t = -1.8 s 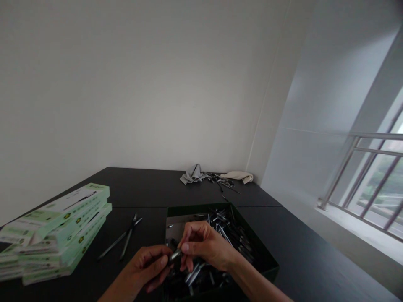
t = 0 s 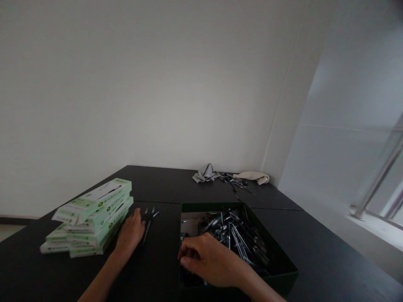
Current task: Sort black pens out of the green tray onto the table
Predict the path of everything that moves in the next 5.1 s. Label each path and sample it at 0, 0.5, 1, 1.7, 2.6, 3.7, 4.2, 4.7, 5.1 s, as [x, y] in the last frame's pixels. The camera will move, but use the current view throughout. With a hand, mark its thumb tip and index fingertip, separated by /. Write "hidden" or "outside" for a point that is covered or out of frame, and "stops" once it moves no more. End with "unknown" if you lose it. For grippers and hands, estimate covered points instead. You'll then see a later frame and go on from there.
pen barrel with black grip: hidden hidden hidden hidden hidden [213, 211] [177, 228] [165, 228] [156, 227]
left hand: [147, 217]/[144, 211] [159, 226]/[152, 214] [147, 226]/[145, 219] [159, 221]/[152, 208] [159, 223]/[155, 209] [168, 221]/[169, 211] [173, 228]/[173, 224] unknown
right hand: [186, 261]/[179, 264] [187, 270]/[179, 264] [196, 267]/[188, 259] [207, 242]/[203, 231] [208, 235]/[204, 232] [208, 212]/[209, 214] [199, 237]/[197, 242] [201, 260]/[194, 247] [208, 235]/[206, 227]

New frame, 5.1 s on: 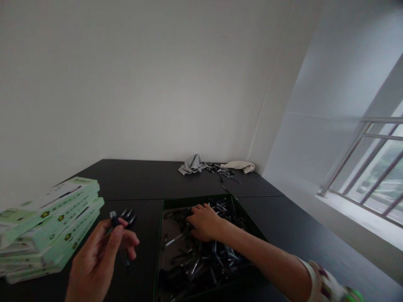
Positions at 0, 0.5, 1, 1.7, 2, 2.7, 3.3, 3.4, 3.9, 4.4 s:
pen barrel with black grip: [120, 240] [120, 242] [121, 240] [116, 242] stops
left hand: [123, 225]/[125, 224] [124, 223]/[125, 226] [125, 224]/[126, 225] [120, 224]/[122, 224] [116, 225]/[120, 225] [115, 227]/[119, 227] [118, 225]/[122, 225] stops
right hand: [191, 234]/[190, 225] [190, 229]/[189, 215] [186, 238]/[183, 236] [196, 228]/[188, 222] [195, 226]/[191, 226] [186, 239]/[183, 232] [186, 224]/[184, 222] [186, 221]/[184, 219] [195, 224]/[189, 222] [192, 245]/[189, 246]

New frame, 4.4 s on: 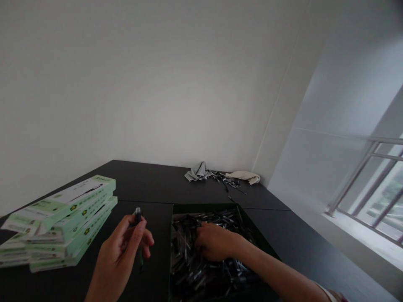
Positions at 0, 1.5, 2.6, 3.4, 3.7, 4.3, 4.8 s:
right hand: [202, 251]/[198, 252] [206, 252]/[197, 239] [206, 263]/[202, 254] [201, 269]/[198, 266] unknown

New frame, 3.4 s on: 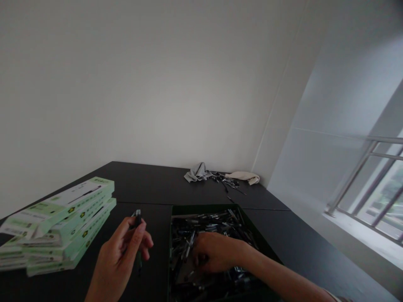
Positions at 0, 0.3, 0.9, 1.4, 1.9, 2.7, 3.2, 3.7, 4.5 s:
left hand: [144, 226]/[144, 230] [145, 225]/[145, 229] [147, 226]/[146, 229] [148, 226]/[147, 229] [150, 228]/[149, 231] [151, 229]/[150, 232] [153, 231]/[152, 233] [153, 234]/[153, 233] [154, 234]/[153, 233]

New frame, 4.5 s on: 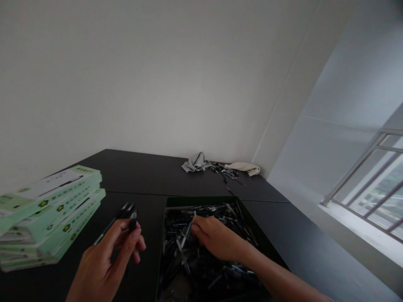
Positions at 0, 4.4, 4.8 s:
pen barrel with black grip: [131, 242] [157, 279] [159, 275]
thin pen ink refill: hidden [207, 229] [192, 215]
left hand: [140, 234]/[140, 231] [157, 278]/[163, 261] [164, 264]/[162, 277]
right hand: [194, 226]/[195, 236] [191, 234]/[181, 254] [178, 219]/[176, 237]

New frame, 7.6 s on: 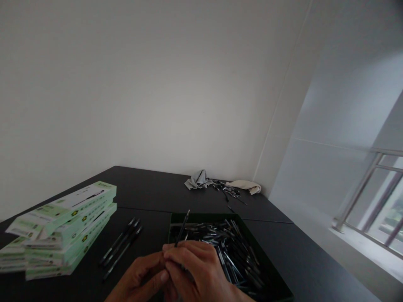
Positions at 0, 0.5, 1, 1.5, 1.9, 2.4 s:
pen barrel with black grip: [165, 273] [156, 264] [154, 260] [154, 254] stops
left hand: [173, 270]/[176, 288] [164, 253]/[167, 266] [160, 243]/[164, 253] [161, 242]/[165, 251] [158, 244]/[162, 251] [161, 241]/[165, 250]
right hand: [169, 263]/[158, 261] [196, 248]/[188, 244] [187, 279]/[177, 268] [182, 284]/[179, 286] outside/[171, 299] [179, 300]/[178, 296]

